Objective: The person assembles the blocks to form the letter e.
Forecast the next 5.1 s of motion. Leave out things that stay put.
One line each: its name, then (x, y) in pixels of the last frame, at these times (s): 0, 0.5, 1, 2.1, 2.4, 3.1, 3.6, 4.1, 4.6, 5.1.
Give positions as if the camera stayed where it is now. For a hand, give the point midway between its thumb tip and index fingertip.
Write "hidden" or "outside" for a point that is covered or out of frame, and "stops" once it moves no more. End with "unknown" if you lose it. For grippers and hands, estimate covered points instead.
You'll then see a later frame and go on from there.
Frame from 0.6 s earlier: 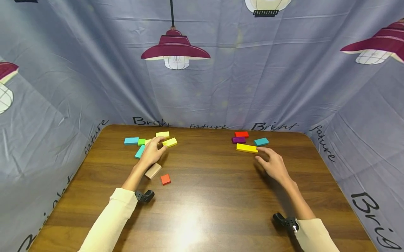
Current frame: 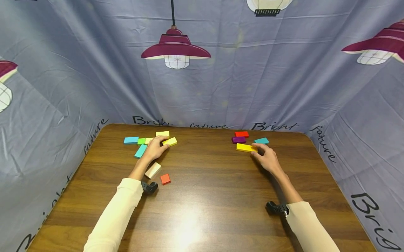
short pale yellow block: (170, 142) (170, 142) (173, 142) (198, 152) stops
long yellow block: (247, 148) (247, 148) (246, 149) (246, 149) (247, 149) (225, 153) (219, 155) stops
left hand: (172, 141) (174, 141) (177, 142) (203, 152) stops
right hand: (256, 148) (254, 148) (253, 149) (253, 149) (252, 150) (231, 154) (225, 155) stops

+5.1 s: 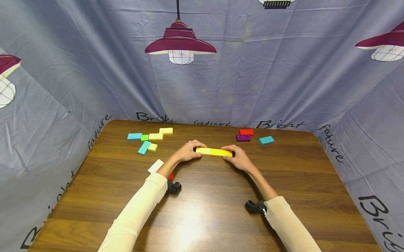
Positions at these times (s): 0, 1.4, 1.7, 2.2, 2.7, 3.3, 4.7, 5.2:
purple block: (243, 138) (243, 138) (243, 138) (243, 138) (243, 138) (243, 138) (232, 143) (231, 143)
left hand: (208, 151) (215, 158) unknown
right hand: (226, 153) (226, 153) (226, 153) (228, 151) (250, 143) (249, 138) (239, 145) (238, 145)

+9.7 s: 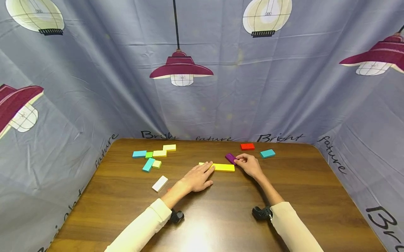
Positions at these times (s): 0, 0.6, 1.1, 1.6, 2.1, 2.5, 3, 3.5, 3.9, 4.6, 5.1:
teal block: (268, 153) (268, 153) (268, 153) (268, 153) (266, 154) (264, 154) (262, 155) (252, 152) (242, 150) (231, 147) (225, 148)
right hand: (241, 161) (239, 161) (249, 156) (271, 153) (272, 154) (272, 155) (268, 157) (259, 154) (248, 152) (237, 149) (232, 149)

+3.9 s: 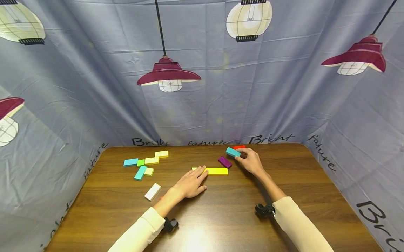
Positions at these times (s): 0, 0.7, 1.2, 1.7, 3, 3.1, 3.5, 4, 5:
teal block: (233, 153) (222, 150) (217, 151) (213, 152) stops
right hand: (240, 154) (229, 151) (224, 152) (220, 153) stops

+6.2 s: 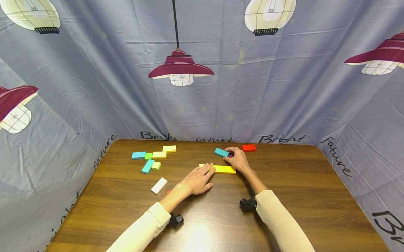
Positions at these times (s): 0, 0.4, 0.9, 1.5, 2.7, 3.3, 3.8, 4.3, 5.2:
red rectangular block: (249, 148) (249, 148) (248, 148) (248, 148) (215, 144) (207, 146) stops
right hand: (229, 154) (239, 148) (255, 147) (255, 149) (222, 145) (214, 147) stops

